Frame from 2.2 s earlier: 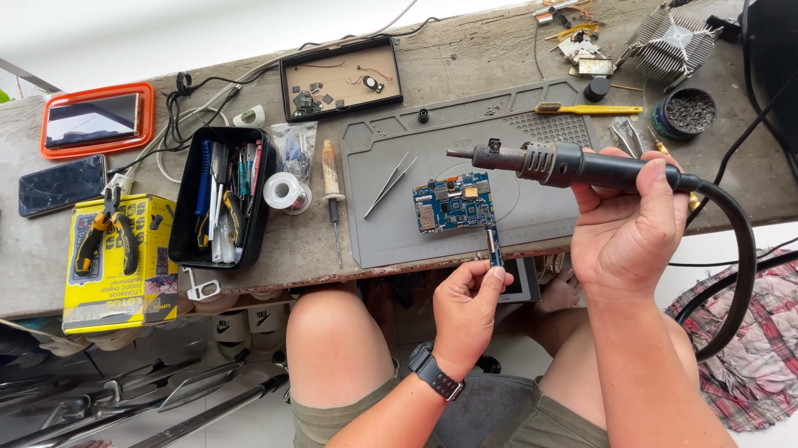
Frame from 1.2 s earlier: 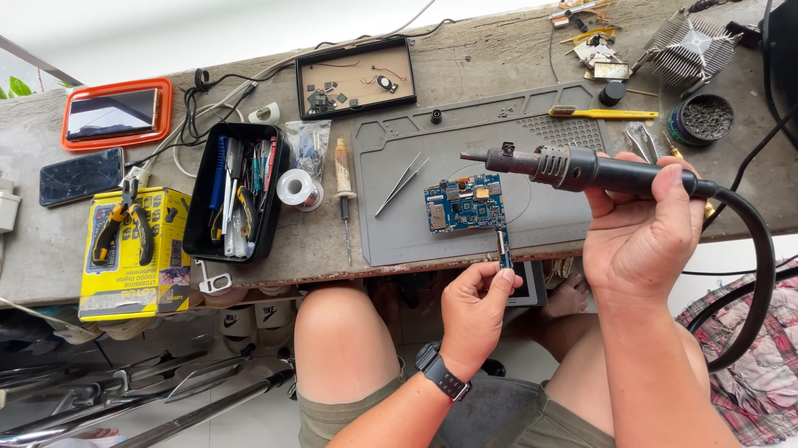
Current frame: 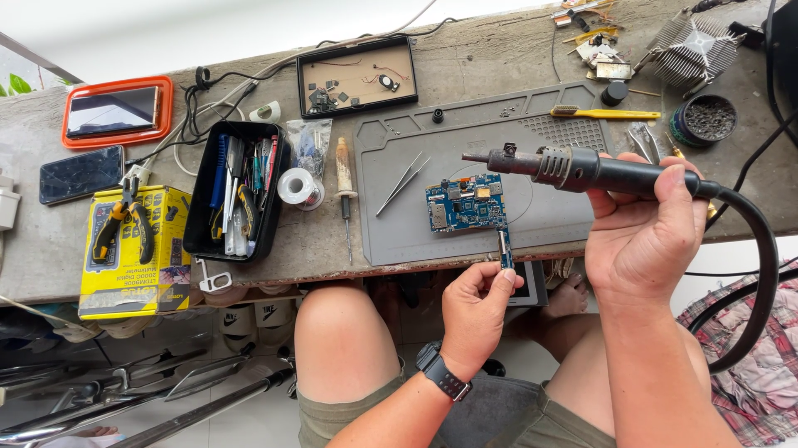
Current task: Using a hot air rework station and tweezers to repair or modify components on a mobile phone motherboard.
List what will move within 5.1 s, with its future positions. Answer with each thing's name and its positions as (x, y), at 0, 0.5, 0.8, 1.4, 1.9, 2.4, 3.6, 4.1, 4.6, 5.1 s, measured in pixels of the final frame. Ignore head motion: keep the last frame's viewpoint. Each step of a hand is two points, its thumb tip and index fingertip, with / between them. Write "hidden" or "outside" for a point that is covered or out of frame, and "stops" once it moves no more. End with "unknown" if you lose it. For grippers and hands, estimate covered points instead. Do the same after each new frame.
black hot air gun: (583, 171) (581, 170) (578, 170) (595, 155) (577, 136) (515, 134) (459, 132) (472, 130) (491, 134) (506, 131)
left hand: (510, 273)/(515, 274) (510, 273)/(515, 274) (510, 272)/(515, 273) (511, 275)/(514, 278) (518, 282)/(523, 290) (525, 315)/(520, 321) (381, 193)/(383, 181) (386, 197)/(386, 183) (394, 195)/(394, 179) (402, 193)/(404, 186)
right hand: (672, 171)/(671, 166) (666, 170)/(667, 164) (661, 171)/(663, 164) (694, 158)/(720, 138) (640, 95)/(733, 43) (531, 101)/(607, 5) (441, 127)/(489, 33) (458, 117)/(514, 26) (484, 115)/(554, 32) (500, 102)/(569, 18)

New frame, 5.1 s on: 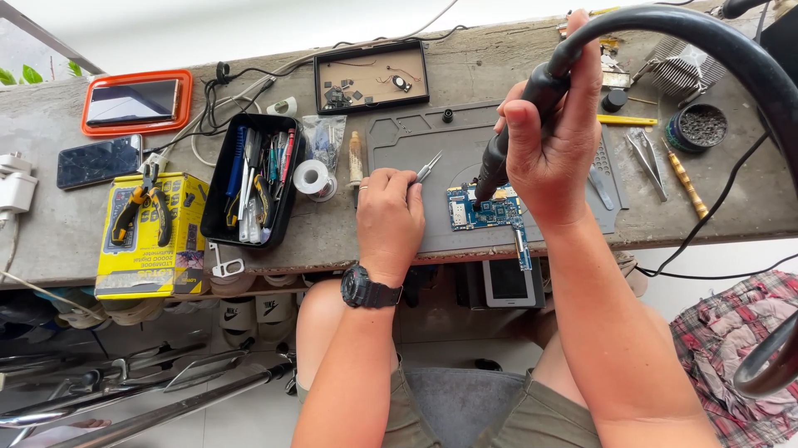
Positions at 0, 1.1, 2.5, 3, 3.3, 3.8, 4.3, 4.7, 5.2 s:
silver tweezers: (418, 177) (409, 167) (420, 185) (427, 187) (430, 191) (433, 194) (437, 197) (439, 198) (434, 195)
left hand: (414, 187)/(416, 180) (407, 178)/(403, 168) (439, 194)/(430, 179) (444, 197)/(440, 186) (448, 201)/(444, 190) (450, 203)/(447, 194) (448, 205)/(446, 196) (450, 205)/(449, 196) (447, 203)/(442, 189)
right hand: (517, 98)/(582, 24) (533, 94)/(604, 20) (532, 95)/(603, 19) (527, 98)/(598, 26) (526, 104)/(597, 28) (521, 103)/(588, 29) (520, 86)/(585, 12) (522, 85)/(580, 13) (529, 87)/(590, 21)

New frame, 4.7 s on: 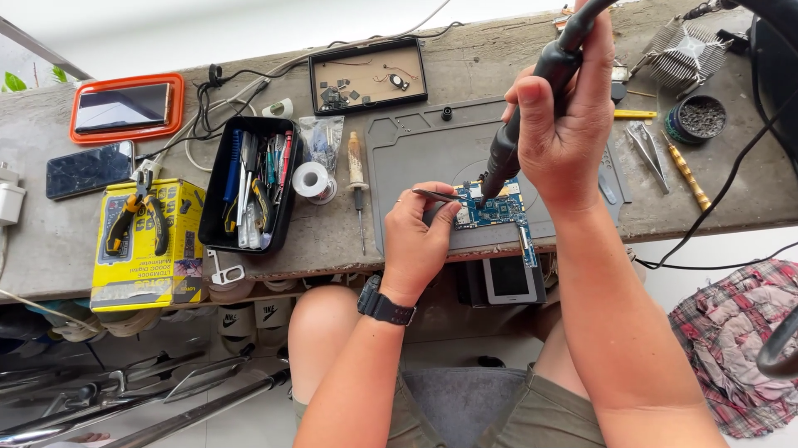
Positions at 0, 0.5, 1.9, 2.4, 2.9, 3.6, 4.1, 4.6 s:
black hot air gun: (527, 109) (532, 115) (523, 112) (513, 116) (524, 110) (514, 122) (513, 116) (519, 120)
right hand: (530, 79)/(588, 5) (537, 82)/(598, 13) (517, 87)/(578, 10) (507, 96)/(566, 11) (520, 82)/(582, 6) (508, 100)/(570, 17) (508, 93)/(569, 11) (518, 94)/(579, 12)

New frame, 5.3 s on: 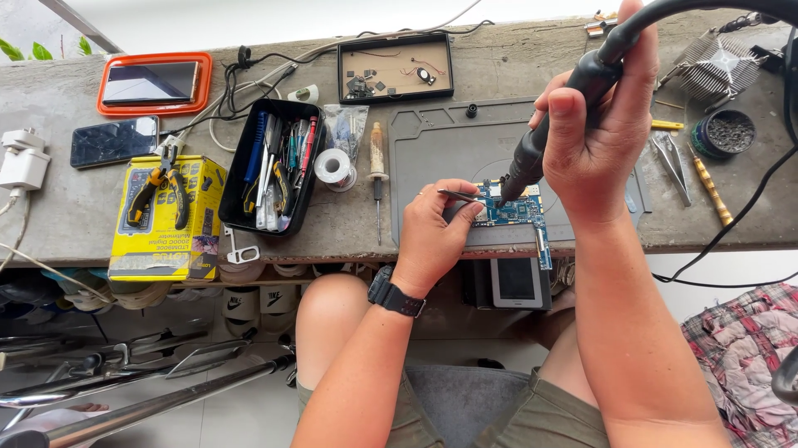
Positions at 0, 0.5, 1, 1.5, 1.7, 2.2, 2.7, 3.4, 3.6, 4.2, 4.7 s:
right hand: (563, 90)/(633, 12) (569, 88)/(646, 14) (575, 87)/(652, 10) (574, 88)/(649, 16) (573, 88)/(643, 11) (582, 86)/(659, 14) (578, 89)/(651, 14) (573, 91)/(649, 18) (572, 91)/(643, 16) (580, 90)/(659, 17) (572, 93)/(641, 19)

